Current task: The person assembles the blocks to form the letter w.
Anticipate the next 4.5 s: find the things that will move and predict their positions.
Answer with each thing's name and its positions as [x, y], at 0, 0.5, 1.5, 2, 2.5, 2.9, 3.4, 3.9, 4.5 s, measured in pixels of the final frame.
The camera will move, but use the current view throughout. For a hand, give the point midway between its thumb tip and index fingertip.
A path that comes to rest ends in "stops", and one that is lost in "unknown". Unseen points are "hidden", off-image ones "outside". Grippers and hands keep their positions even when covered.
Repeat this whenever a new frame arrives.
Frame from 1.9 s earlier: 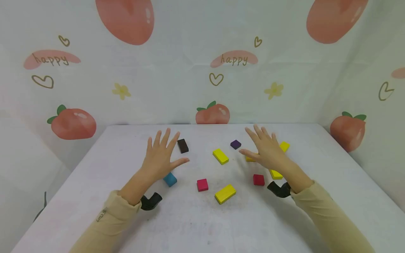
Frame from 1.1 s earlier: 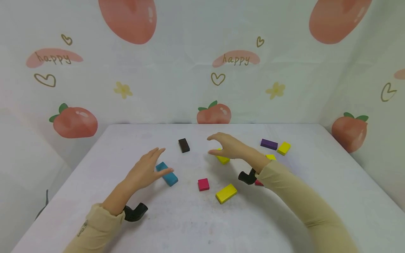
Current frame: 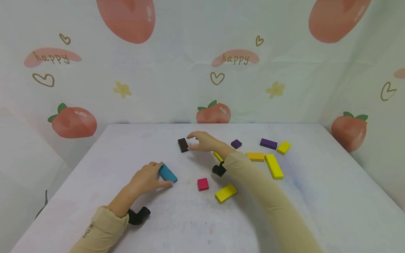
blue rectangular block: [167, 173] [167, 173] [170, 172] [176, 169] [182, 167] [186, 166] stops
left hand: [164, 176] [164, 177] [166, 174] [173, 170] [179, 168] [184, 167] stops

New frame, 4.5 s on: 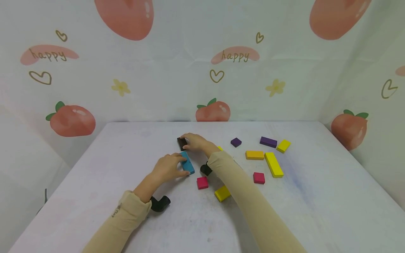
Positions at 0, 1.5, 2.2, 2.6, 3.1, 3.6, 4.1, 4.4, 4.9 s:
right hand: [179, 143] [176, 145] [176, 146] [176, 146] [176, 146] [185, 143] [194, 158] [197, 169] [200, 181]

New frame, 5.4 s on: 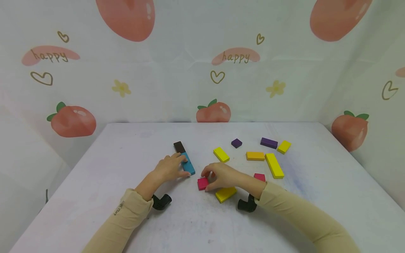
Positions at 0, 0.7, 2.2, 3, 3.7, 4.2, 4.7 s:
right hand: [201, 185] [202, 182] [198, 179] [203, 175] [217, 161] [218, 156] [218, 156]

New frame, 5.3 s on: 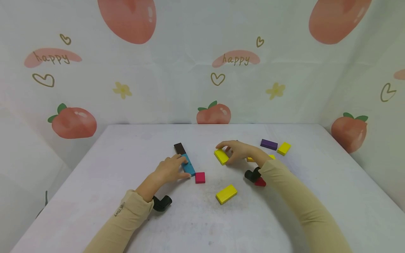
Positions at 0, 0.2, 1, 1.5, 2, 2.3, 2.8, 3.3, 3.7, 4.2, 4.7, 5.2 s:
yellow rectangular block: [221, 157] [222, 157] [217, 159] [214, 162] [212, 163] [211, 163] stops
right hand: [219, 157] [219, 157] [214, 160] [211, 163] [208, 165] [207, 165] [207, 166] [207, 167] [208, 167] [208, 168] [208, 168] [211, 164]

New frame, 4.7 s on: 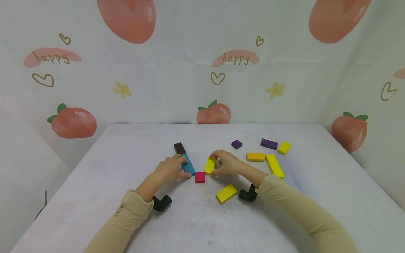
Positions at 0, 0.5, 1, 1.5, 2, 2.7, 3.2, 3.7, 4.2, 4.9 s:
yellow rectangular block: [227, 193] [227, 193] [227, 193] [227, 193] [225, 193] [225, 193] [226, 189] [228, 184] [229, 175] [229, 163]
right hand: [208, 168] [211, 164] [220, 176] [222, 187] [218, 193] [217, 193] [219, 189] [221, 184] [224, 176] [226, 163]

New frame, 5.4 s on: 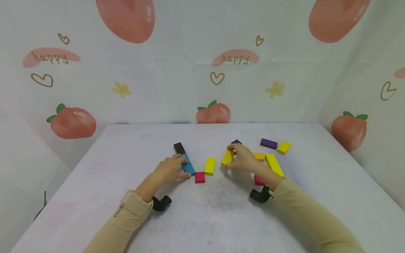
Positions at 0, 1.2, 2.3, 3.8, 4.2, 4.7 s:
yellow rectangular block: [227, 157] [219, 149] [215, 149] stops
right hand: [225, 158] [217, 149] [212, 149] stops

